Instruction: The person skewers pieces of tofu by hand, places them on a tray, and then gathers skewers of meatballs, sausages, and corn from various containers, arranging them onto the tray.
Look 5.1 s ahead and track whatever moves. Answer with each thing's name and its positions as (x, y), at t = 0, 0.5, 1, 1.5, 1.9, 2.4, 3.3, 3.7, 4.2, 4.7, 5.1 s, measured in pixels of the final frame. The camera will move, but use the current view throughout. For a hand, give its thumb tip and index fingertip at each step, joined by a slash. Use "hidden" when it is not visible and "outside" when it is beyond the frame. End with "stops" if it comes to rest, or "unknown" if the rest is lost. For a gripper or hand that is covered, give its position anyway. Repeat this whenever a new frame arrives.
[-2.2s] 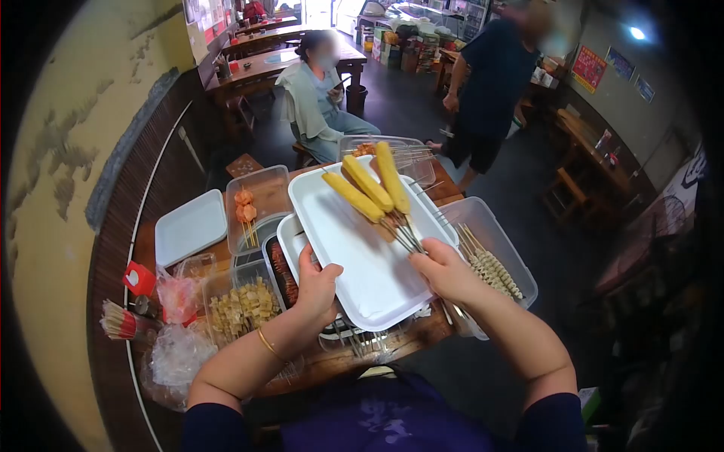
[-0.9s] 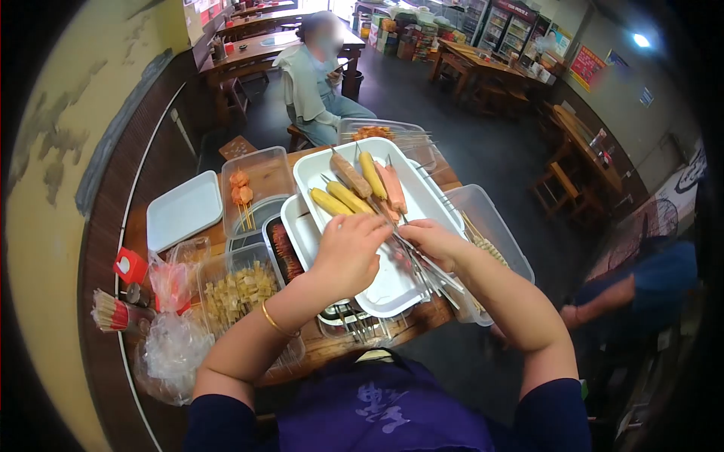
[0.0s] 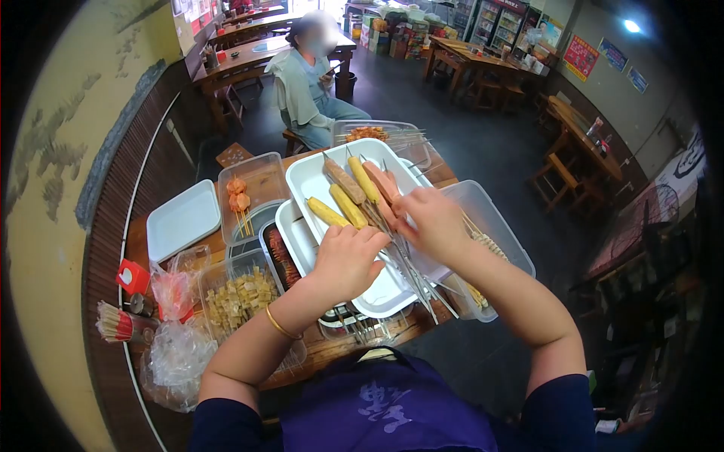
yellow corn skewer: (327, 212) (319, 211) (324, 214) (326, 218) (326, 219) (329, 222) (332, 226) (328, 220) (321, 210) (327, 218) (327, 218)
yellow corn skewer: (363, 180) (373, 185) (368, 186) (361, 186) (363, 184) (356, 186) (356, 188) (357, 182) (366, 197) (358, 191) (358, 191)
brown sausage skewer: (344, 181) (349, 179) (366, 203) (359, 203) (364, 201) (357, 203) (363, 205) (363, 205) (358, 201) (363, 208) (359, 207)
brown sausage skewer: (374, 218) (369, 223) (378, 233) (374, 233) (367, 227) (369, 231) (396, 237) (396, 237) (396, 237) (391, 235) (387, 234)
left hand: (379, 266)/(380, 247) (369, 257)/(370, 248) (372, 276)/(383, 261) (378, 281)/(385, 276) (365, 281)/(378, 285) (382, 281)/(386, 278) (396, 312)/(393, 289) (390, 299)/(384, 265) (373, 248)/(375, 210) (393, 268)/(404, 256) (384, 270)/(396, 247)
right hand: (401, 221)/(404, 209) (403, 234)/(407, 223) (413, 265)/(402, 240) (400, 260)/(394, 230) (417, 243)/(409, 219) (395, 261)/(395, 223) (433, 225)/(435, 218) (433, 224)/(426, 212) (436, 254)/(425, 245) (395, 219)/(401, 206) (393, 219)/(395, 195)

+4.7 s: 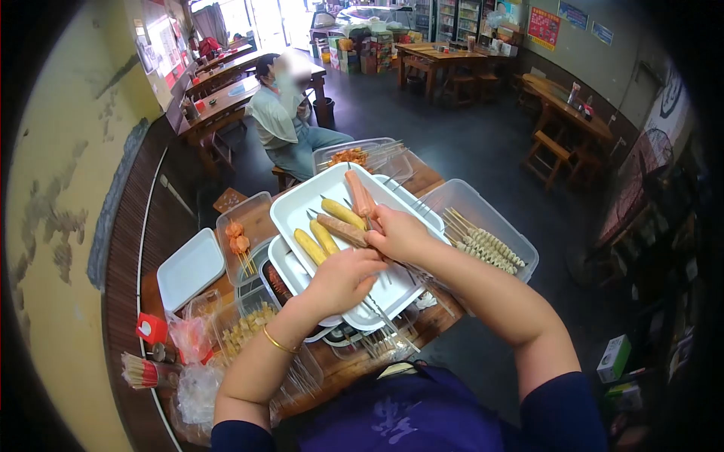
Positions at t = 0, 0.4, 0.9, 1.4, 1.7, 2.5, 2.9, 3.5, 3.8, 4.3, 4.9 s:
brown sausage skewer: (343, 231) (341, 230) (337, 224) (337, 224) (337, 224) (337, 224) (338, 227) (350, 213) (345, 220) stops
brown sausage skewer: (368, 251) (367, 250) (366, 250) (370, 250) (370, 250) (370, 250) (370, 250) (370, 250) (356, 248) (355, 246) (343, 225)
pink sausage skewers: (361, 195) (357, 194) (364, 201) (368, 203) (373, 207) stops
left hand: (375, 281)/(384, 268) (366, 284)/(374, 261) (355, 264)/(357, 235) (356, 266)/(353, 231) (360, 262)/(346, 225) (354, 284)/(351, 257) (330, 320)/(320, 302) (371, 342)/(361, 317) (367, 340)/(360, 321) (366, 342)/(358, 325) (366, 344)/(358, 326)
right hand: (372, 236)/(377, 221) (371, 235)/(370, 212) (380, 246)/(378, 222) (400, 229)/(392, 213) (437, 251)/(423, 235) (415, 262)/(414, 256) (398, 258)/(392, 251) (387, 240)/(382, 230) (385, 253)/(384, 247) (389, 266)/(392, 265) (375, 246)/(376, 241)

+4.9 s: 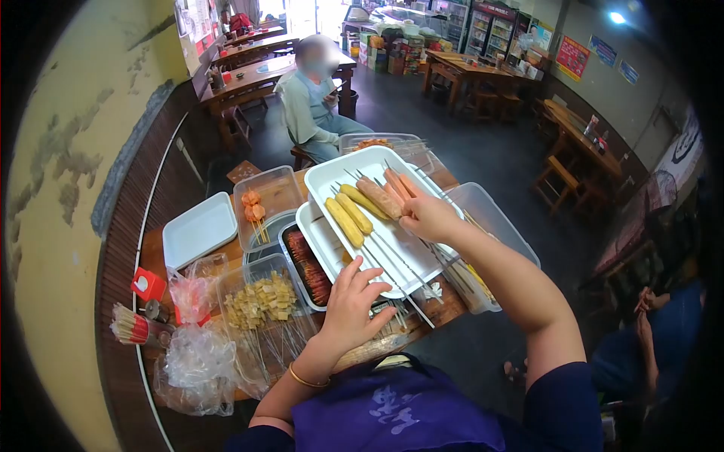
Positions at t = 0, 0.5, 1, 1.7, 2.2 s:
brown sausage skewer: (382, 192) (387, 191) (394, 195) (407, 202) (407, 202)
left hand: (391, 309)/(387, 290) (392, 309)/(388, 290) (388, 294)/(387, 274) unknown
right hand: (408, 220)/(408, 217) (409, 216)/(401, 187) (412, 211)/(405, 179) unknown

